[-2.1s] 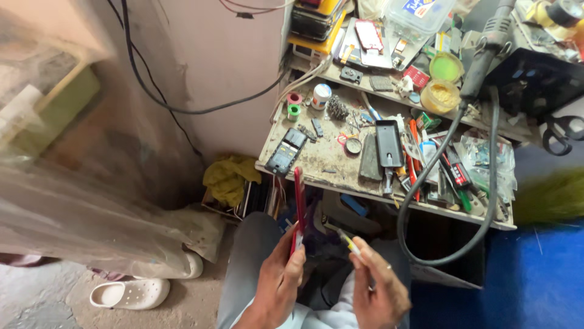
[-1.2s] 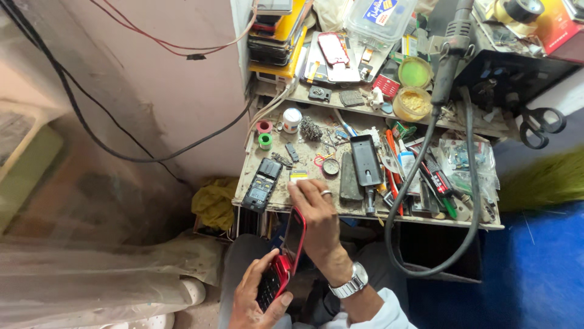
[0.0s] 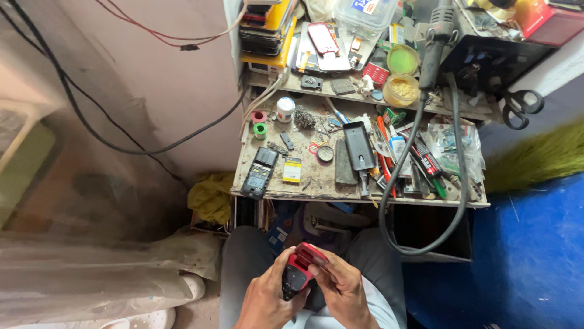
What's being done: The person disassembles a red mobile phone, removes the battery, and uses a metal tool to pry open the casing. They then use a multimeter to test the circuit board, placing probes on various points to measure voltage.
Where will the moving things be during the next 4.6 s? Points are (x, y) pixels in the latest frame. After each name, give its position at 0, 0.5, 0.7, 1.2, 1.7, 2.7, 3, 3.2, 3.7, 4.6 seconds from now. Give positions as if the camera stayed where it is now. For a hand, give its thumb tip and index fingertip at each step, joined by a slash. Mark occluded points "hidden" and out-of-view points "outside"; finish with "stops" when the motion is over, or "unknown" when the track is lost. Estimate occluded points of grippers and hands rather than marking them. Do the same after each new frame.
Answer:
red and white flip phone: (300, 269) (292, 292) (303, 301) (311, 276) (321, 265) (380, 176) (363, 50) (334, 16) (327, 24) (321, 51)
left hand: (306, 291)/(292, 245) (316, 327)/(289, 249) outside/(291, 260) (311, 300)/(297, 255) (334, 277)/(303, 232) (277, 260)/(269, 240) (273, 260)/(273, 244) (272, 256)/(273, 241) (269, 255)/(270, 241) (268, 256)/(268, 244)
right hand: (311, 270)/(308, 251) (313, 296)/(300, 276) (322, 304)/(313, 273) (330, 302)/(324, 268) (329, 286)/(331, 260) (384, 202)/(387, 189) (375, 71)/(383, 47) (346, 29)/(348, 10) (331, 54)/(333, 24) (319, 86)/(330, 64)

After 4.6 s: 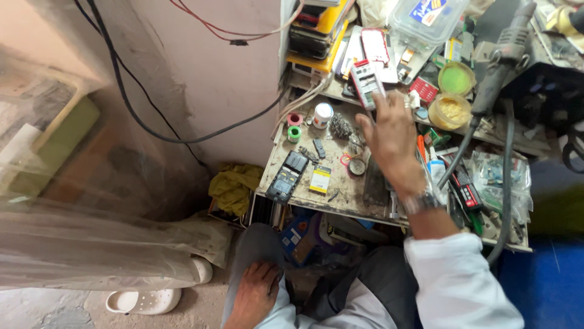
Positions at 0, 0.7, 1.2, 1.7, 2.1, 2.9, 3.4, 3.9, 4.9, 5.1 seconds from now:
red and white flip phone: (368, 85) (345, 151) (304, 271) (316, 291) (312, 302) (319, 303) (269, 284) (249, 206) (260, 199) (258, 196)
black phone back cover: (397, 165) (397, 165) (397, 165) (397, 165) (397, 165) (397, 165) (397, 165) (399, 167) (308, 227) (301, 225)
left hand: (277, 281)/(280, 268) (276, 273)/(275, 260) (298, 292)/(296, 245) outside/(310, 280) (306, 283)/(326, 297) (318, 293)/(336, 284) (259, 269)/(276, 268) (267, 215)/(243, 170) (296, 217)/(270, 188) (292, 214)/(271, 189)
right hand: (359, 120)/(374, 99) (341, 177)/(359, 148) (312, 296)/(332, 258) (333, 278)/(336, 269) (326, 288)/(331, 276) (328, 295)/(337, 281) (299, 250)/(307, 226) (384, 202)/(395, 193) (315, 203)/(300, 187) (307, 199)/(293, 181)

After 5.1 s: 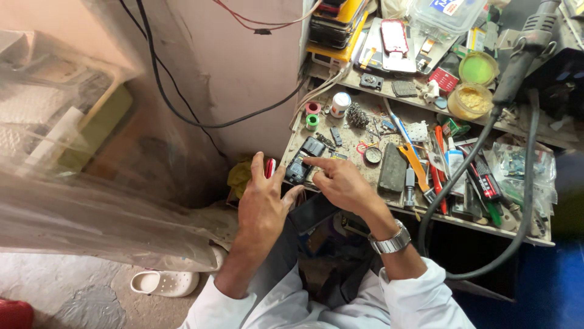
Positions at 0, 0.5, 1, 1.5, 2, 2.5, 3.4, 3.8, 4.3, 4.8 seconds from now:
red and white flip phone: (270, 171) (269, 170) (269, 168) (271, 168) (269, 168) (266, 171) (290, 212) (286, 222) (274, 245) (273, 242)
black bar phone: (305, 160) (305, 160) (305, 160) (305, 160) (305, 160) (299, 162) (337, 204) (328, 215) outside outside
black phone back cover: (313, 211) (311, 209) (333, 248) (313, 208) (323, 220) (336, 254) (339, 201) (328, 214) outside outside
left hand: (303, 189)/(283, 165) (299, 190)/(282, 171) (300, 189)/(281, 168) (302, 189)/(283, 166) (301, 187)/(280, 165) (297, 187)/(279, 161) (320, 239)/(307, 197) (299, 217)/(305, 213) (284, 243)/(287, 228) (280, 234)/(269, 210)
right hand: (317, 175)/(305, 159) (310, 172)/(305, 158) (318, 201)/(323, 199) (309, 166)/(305, 156) (316, 181)/(326, 185) (327, 211)/(330, 220) (342, 184)/(347, 172) (350, 211)/(339, 197) outside outside

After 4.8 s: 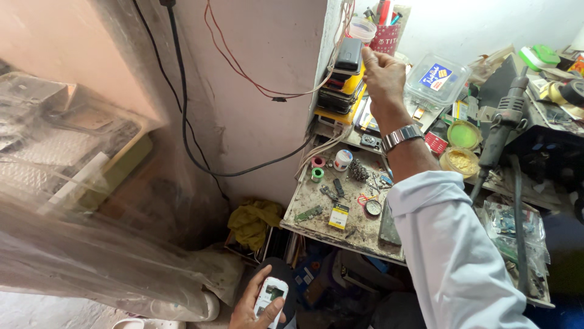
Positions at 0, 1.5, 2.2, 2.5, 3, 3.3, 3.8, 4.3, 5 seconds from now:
red and white flip phone: (270, 302) outside outside outside outside outside outside outside outside
metal tweezers: hidden (444, 224) (444, 224) (444, 224) (444, 224) (444, 224) (444, 224) (469, 230) outside
left hand: (279, 293)/(268, 265) (324, 326)/(339, 299) (328, 327)/(341, 306) outside/(343, 307) outside/(349, 321) outside/(332, 302) outside outside outside/(335, 323)
right hand: (361, 37)/(357, 48) outside/(356, 308) (350, 328)/(354, 317) outside/(351, 317) outside/(358, 326) (380, 310)/(395, 298) (442, 240)/(466, 236) (482, 241)/(488, 254) outside/(380, 328)

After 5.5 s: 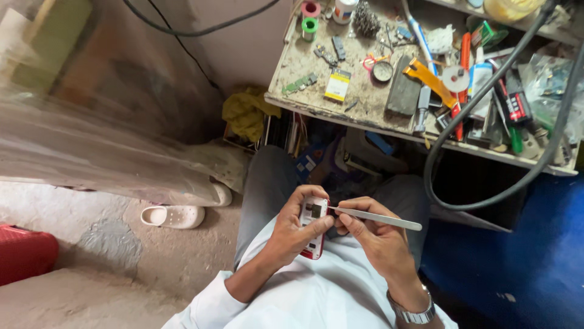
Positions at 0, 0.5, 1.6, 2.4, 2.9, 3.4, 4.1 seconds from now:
red and white flip phone: (313, 227) (317, 239) (312, 254) (314, 250) (328, 248) (328, 231) (327, 224)
metal tweezers: (376, 218) (369, 228) (362, 264) (370, 242) (362, 240) (347, 229) (356, 243)
left hand: (330, 221)/(324, 199) (317, 225)/(323, 209) (310, 243)/(318, 226) (317, 239)/(324, 229) (314, 234)/(323, 208) (330, 238)/(319, 195) (337, 242)/(329, 196)
right hand: (346, 217)/(340, 207) (344, 230)/(342, 220) (336, 262)/(335, 250) (345, 243)/(338, 231) (347, 251)/(324, 226) (326, 250)/(331, 213) (332, 248)/(341, 213)

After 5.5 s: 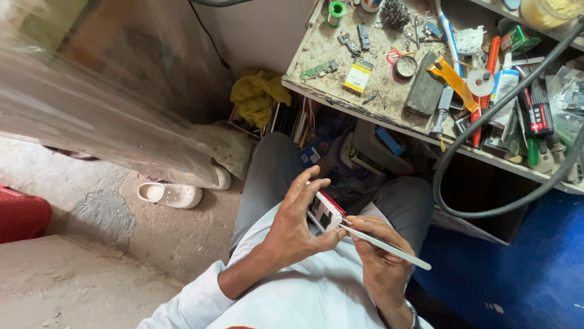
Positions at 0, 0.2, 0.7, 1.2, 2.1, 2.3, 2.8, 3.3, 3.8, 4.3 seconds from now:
red and white flip phone: (325, 213) (325, 210) (325, 214) (327, 214) (356, 199) (359, 198) (357, 189) (377, 98) (388, 70) (389, 36)
metal tweezers: (385, 246) (386, 251) (384, 255) (387, 246) (397, 233) (393, 231) (383, 230) (417, 191) (467, 68) (458, 43)
left hand: (341, 235)/(326, 181) (341, 236)/(327, 173) (337, 233)/(323, 167) (338, 238)/(325, 168) (363, 242)/(366, 139) (367, 214)/(363, 149) (360, 205)/(361, 148) (368, 123)/(371, 49) (374, 94)/(408, 17) outside
right hand: (352, 234)/(354, 220) (356, 237)/(358, 226) (350, 234)/(352, 219) (351, 234)/(349, 221) (375, 216)/(354, 194) (371, 218)/(354, 190) (365, 211)/(355, 184) (396, 167)/(396, 145) (455, 86)/(470, 114) (460, 98)/(476, 108)

